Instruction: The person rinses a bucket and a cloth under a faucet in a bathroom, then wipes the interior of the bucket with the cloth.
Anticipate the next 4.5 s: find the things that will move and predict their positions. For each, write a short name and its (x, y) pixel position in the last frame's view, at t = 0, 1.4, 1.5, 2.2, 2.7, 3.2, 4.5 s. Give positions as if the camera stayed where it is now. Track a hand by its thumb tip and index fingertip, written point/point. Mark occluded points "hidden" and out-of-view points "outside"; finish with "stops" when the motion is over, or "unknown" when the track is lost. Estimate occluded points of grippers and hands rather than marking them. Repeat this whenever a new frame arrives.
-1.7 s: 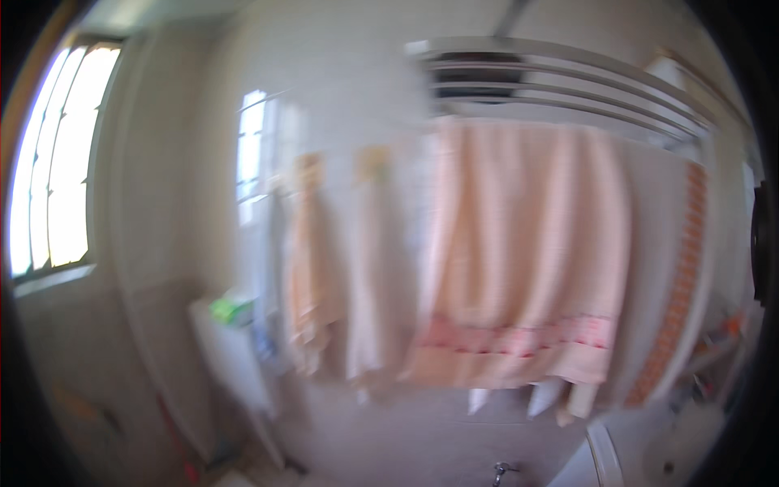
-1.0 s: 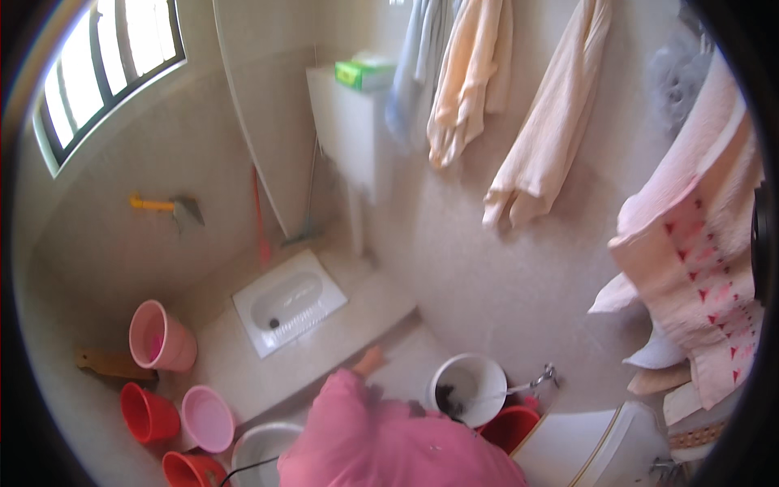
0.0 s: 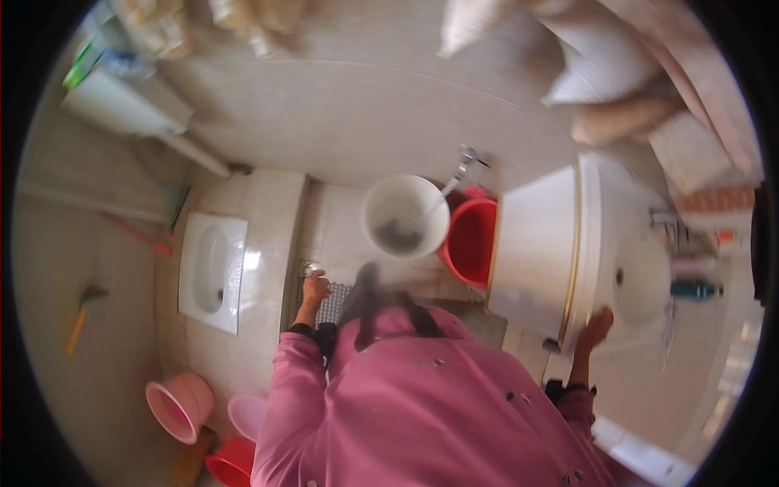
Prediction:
left hand: (326, 282)/(326, 273) (352, 210)/(355, 201) (352, 210)/(355, 201) (389, 215)/(392, 209) (384, 213)/(382, 214) (384, 221)/(388, 217) (395, 219)/(397, 213)

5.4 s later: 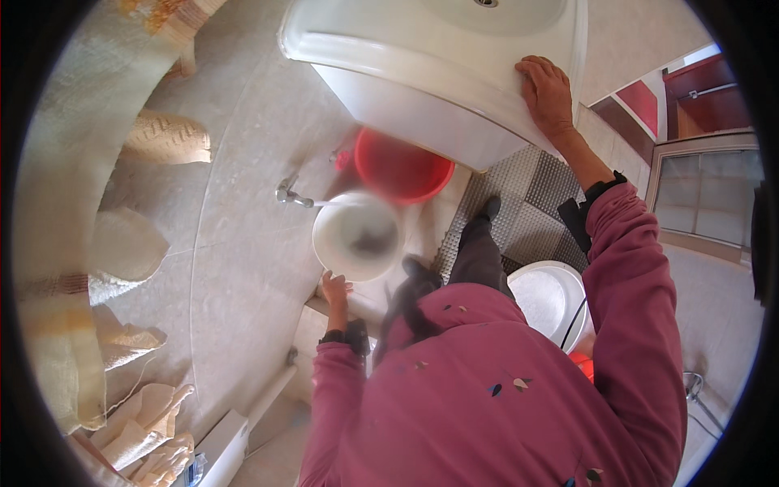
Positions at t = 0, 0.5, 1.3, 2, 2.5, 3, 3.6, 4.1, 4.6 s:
left hand: (342, 277)/(331, 270) (335, 271)/(326, 264) (285, 203)/(276, 183) (289, 192)/(289, 185) (290, 186)/(292, 178) (290, 184)/(293, 177) (287, 178)/(291, 176) stops

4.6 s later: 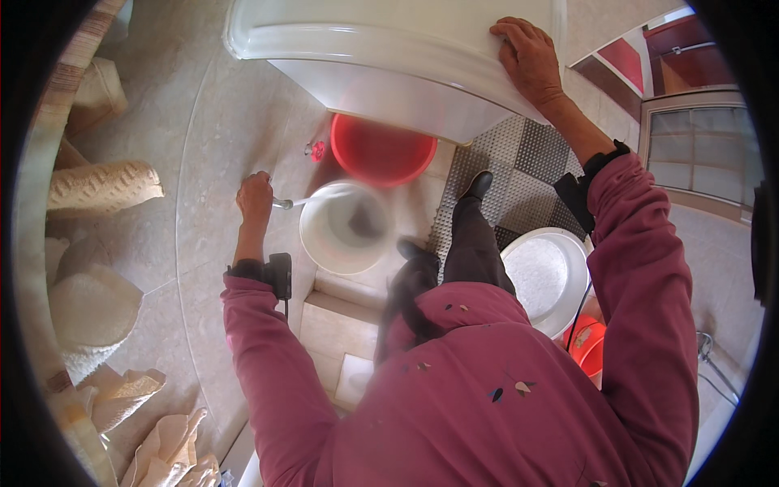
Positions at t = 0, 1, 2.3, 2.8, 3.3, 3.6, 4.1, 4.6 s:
white plastic bucket: (347, 226) (347, 226) (356, 253) stops
dark cloth: (364, 220) (364, 220) (365, 237) (363, 239) (359, 244) (363, 246) (374, 235) (379, 237)
left hand: (262, 182)/(266, 181) (375, 283)/(375, 279) (371, 298)/(371, 292) (406, 270)/(405, 265) (422, 262)/(422, 262) (395, 285)/(397, 285) (365, 270)/(364, 273) (354, 253)/(357, 257)

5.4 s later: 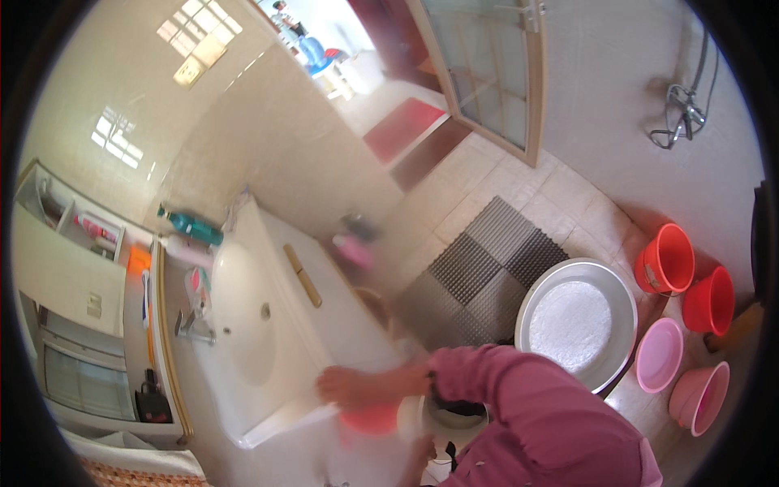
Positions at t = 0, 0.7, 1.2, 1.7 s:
white plastic bucket: (448, 415) (459, 305) (462, 213) (460, 190)
dark cloth: (458, 407) (473, 303) (474, 212) (465, 192)
left hand: (430, 436)/(428, 442) (426, 331)/(424, 335) (444, 226)/(439, 229) (445, 201)/(444, 202)
right hand: (343, 400)/(338, 400) (608, 316)/(608, 317) (566, 247)/(565, 248) (572, 264)/(569, 265)

